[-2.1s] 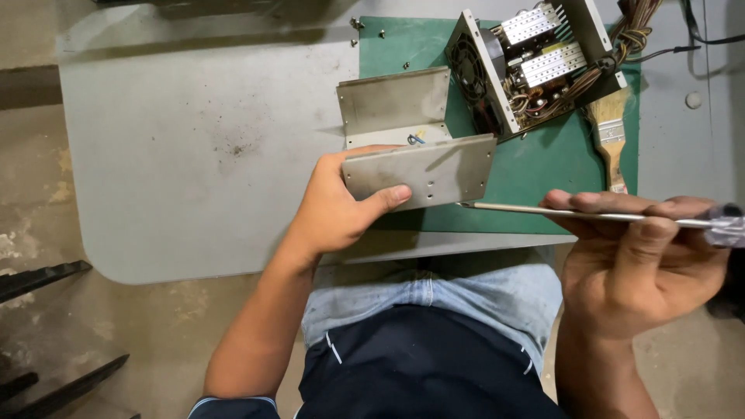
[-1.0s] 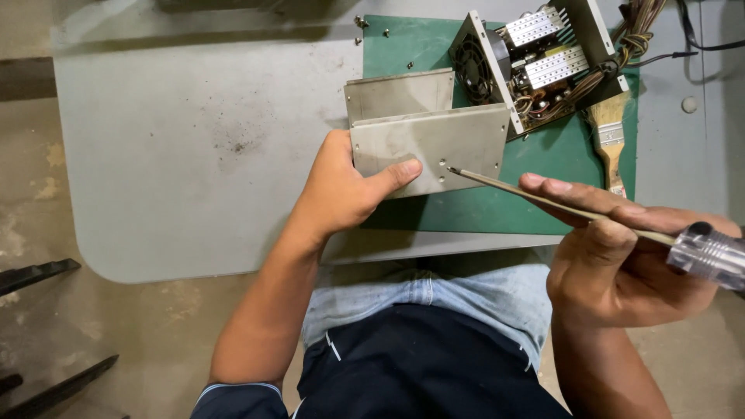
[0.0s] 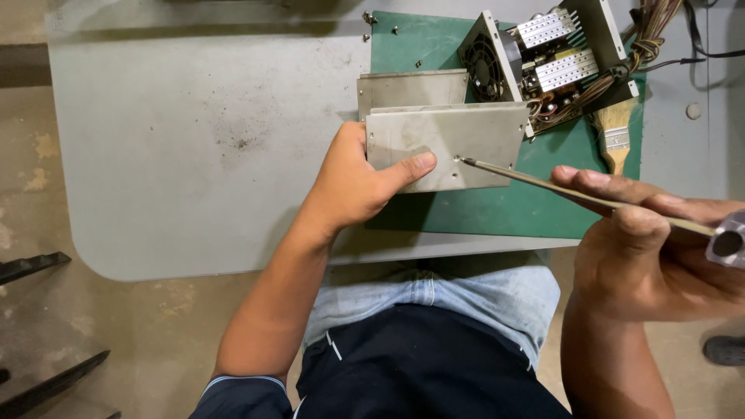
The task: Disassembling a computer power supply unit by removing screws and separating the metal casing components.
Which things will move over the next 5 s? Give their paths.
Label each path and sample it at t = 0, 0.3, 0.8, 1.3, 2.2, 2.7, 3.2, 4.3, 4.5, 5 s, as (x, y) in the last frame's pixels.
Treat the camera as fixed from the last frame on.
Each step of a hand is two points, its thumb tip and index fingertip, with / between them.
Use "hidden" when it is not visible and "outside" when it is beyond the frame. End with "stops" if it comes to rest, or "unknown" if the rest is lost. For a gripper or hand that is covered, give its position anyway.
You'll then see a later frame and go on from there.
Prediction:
screwdriver with clear and black handle: (687, 226) (666, 217) (640, 218) (616, 211) (609, 228) (614, 234) (583, 257) (604, 260) (551, 291) (554, 262)
small metal screw: (461, 159) (458, 158) (454, 156) (453, 157) (456, 159) (446, 159) (447, 162) (455, 172) (456, 174) (456, 164)
left hand: (433, 159)/(428, 153) (432, 158)/(422, 148) (431, 155)/(426, 145) (432, 153)/(419, 154) (437, 157)/(394, 148) (433, 152)/(411, 147) (433, 154)/(417, 147) (437, 169)/(428, 145) (435, 169)/(425, 150) (436, 161)/(421, 116)
right hand: (643, 202)/(657, 210) (627, 186)/(634, 198) (553, 203)/(588, 199) (524, 213)/(560, 189) (516, 204)/(534, 208) (538, 202)/(519, 183) (489, 230)/(516, 197) (489, 225)/(512, 206) (517, 267)/(504, 219) (496, 233)/(480, 196)

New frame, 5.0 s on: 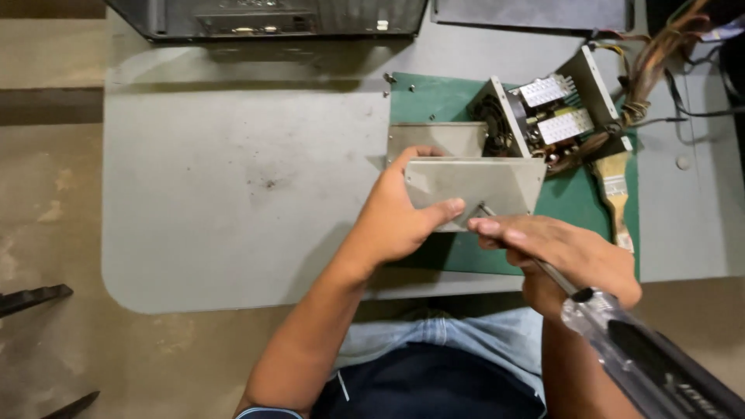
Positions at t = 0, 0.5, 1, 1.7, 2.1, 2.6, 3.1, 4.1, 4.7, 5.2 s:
U-shaped gray metal cover: (468, 180) (471, 181) (474, 181) (470, 177) (465, 177) (473, 184) (456, 179) (382, 155) stops
screwdriver with clear and black handle: (576, 297) (599, 299) (628, 279) (616, 338) (647, 341) (654, 341) (640, 290) (489, 268) (498, 262) (504, 271)
small metal screw: (481, 206) (492, 207) (486, 203) hidden hidden (503, 216) hidden hidden hidden hidden
left hand: (458, 203)/(444, 163) (465, 204)/(441, 165) (466, 200)/(441, 163) (466, 203)/(437, 160) (460, 206)/(434, 164) (480, 223)/(447, 195) (482, 228)/(454, 226) (417, 199)/(401, 178) (412, 209)/(412, 195) (420, 200)/(410, 195)
right hand: (519, 270)/(505, 235) (495, 253)/(540, 241) (524, 246)/(538, 232) (531, 275)/(522, 208) (527, 265)/(508, 206) (547, 271)/(527, 238) (655, 257)/(570, 241) (465, 231)/(438, 200) (517, 296)/(518, 271) (515, 291)/(527, 276)

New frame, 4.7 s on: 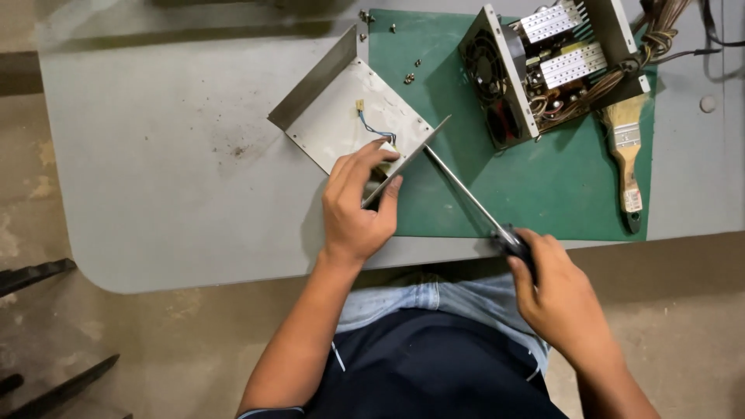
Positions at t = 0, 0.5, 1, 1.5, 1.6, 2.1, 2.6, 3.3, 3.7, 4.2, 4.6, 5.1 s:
U-shaped gray metal cover: (355, 116) (357, 117) (359, 116) (359, 115) (359, 116) (361, 116) (359, 115) (363, 116) (362, 115) (361, 118) (359, 118) (280, 159)
screwdriver with clear and black handle: (495, 226) (500, 236) (497, 235) (498, 234) (498, 234) (497, 234) (502, 239) (500, 242) (496, 240) (489, 249) (488, 247) (586, 204)
left hand: (396, 174)/(394, 159) (406, 164)/(393, 159) (407, 166)/(394, 159) (407, 165)/(394, 158) (406, 166)/(393, 159) (406, 167)/(394, 158) (405, 167)/(395, 157) (407, 168)/(396, 160) (404, 167)/(394, 158) (402, 169)/(394, 160) (403, 169)/(392, 158) (320, 214)/(292, 219)
right hand: (514, 261)/(516, 234) (511, 258)/(525, 241) (503, 255)/(520, 239) (501, 254)/(522, 242) (502, 253)/(522, 240) (504, 252)/(526, 244) (512, 270)/(534, 245) (518, 265)/(520, 248) (510, 262)/(521, 251) (503, 273)/(505, 258) (497, 276)/(496, 263) (593, 227)/(609, 196)

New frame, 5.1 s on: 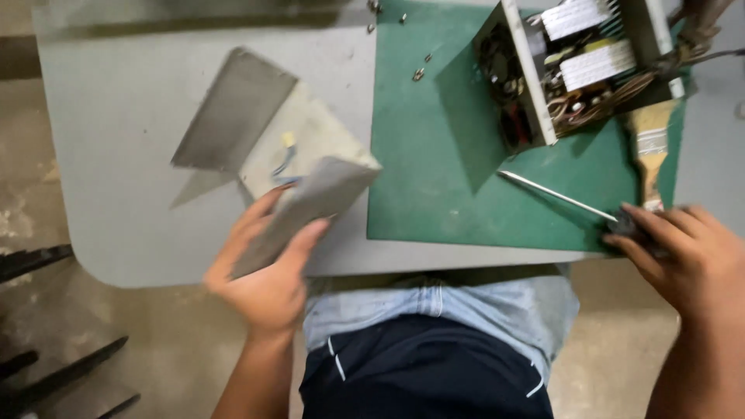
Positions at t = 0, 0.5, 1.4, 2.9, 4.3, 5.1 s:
U-shaped gray metal cover: (279, 161) (284, 163) (328, 170) (381, 188) (381, 173) (396, 178)
screwdriver with clear and black handle: (603, 214) (556, 198) stops
left hand: (320, 219)/(290, 224) (300, 210)/(235, 167) (360, 241)/(317, 191) (394, 265)/(388, 208) (382, 248)/(377, 205) (379, 229)/(390, 203)
right hand: (609, 238)/(628, 206) (478, 197)/(478, 184) (444, 64)/(442, 65) (479, 194)/(491, 192) (447, 200)/(451, 212) (452, 207)/(461, 204)

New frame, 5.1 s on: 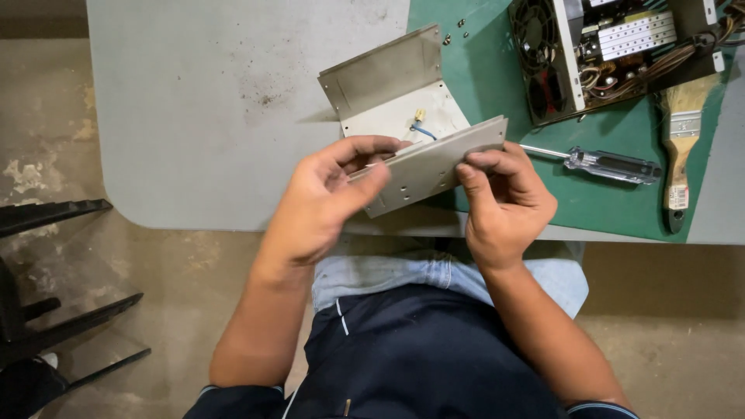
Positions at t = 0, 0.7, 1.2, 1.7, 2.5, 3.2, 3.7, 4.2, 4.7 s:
left hand: (389, 169)/(403, 149) (419, 179)/(381, 190) (425, 181)/(379, 185) (434, 180)/(386, 171) (425, 154)/(381, 191) (436, 159)/(373, 190) (401, 159)/(388, 163) (399, 151)/(380, 127) (396, 155)/(391, 160)
right hand: (464, 162)/(472, 161) (434, 178)/(446, 179) (442, 168)/(455, 167) (444, 172)/(458, 170) (447, 165)/(459, 161) (449, 162)/(459, 160) (443, 155)/(453, 149) (441, 147)/(451, 141) (442, 146)/(453, 138)

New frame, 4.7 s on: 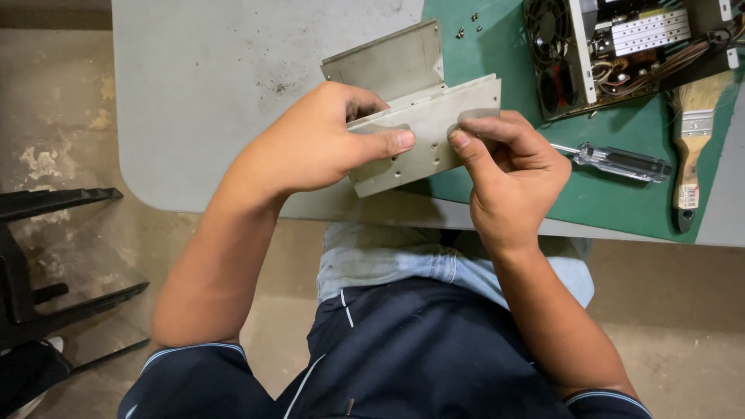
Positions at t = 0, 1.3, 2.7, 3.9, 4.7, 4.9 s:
U-shaped gray metal cover: (413, 114) (432, 106) (430, 83) (427, 81) (415, 80) (415, 82)
left hand: (411, 137)/(405, 144) (429, 122)/(421, 140) (415, 90)/(412, 120) (408, 88)/(416, 111) (380, 28)/(356, 112) (409, 51)/(357, 114)
right hand: (455, 131)/(467, 124) (430, 168)/(428, 174) (427, 136)/(421, 140) (431, 133)/(422, 137) (434, 144)/(422, 144) (422, 153)/(417, 152)

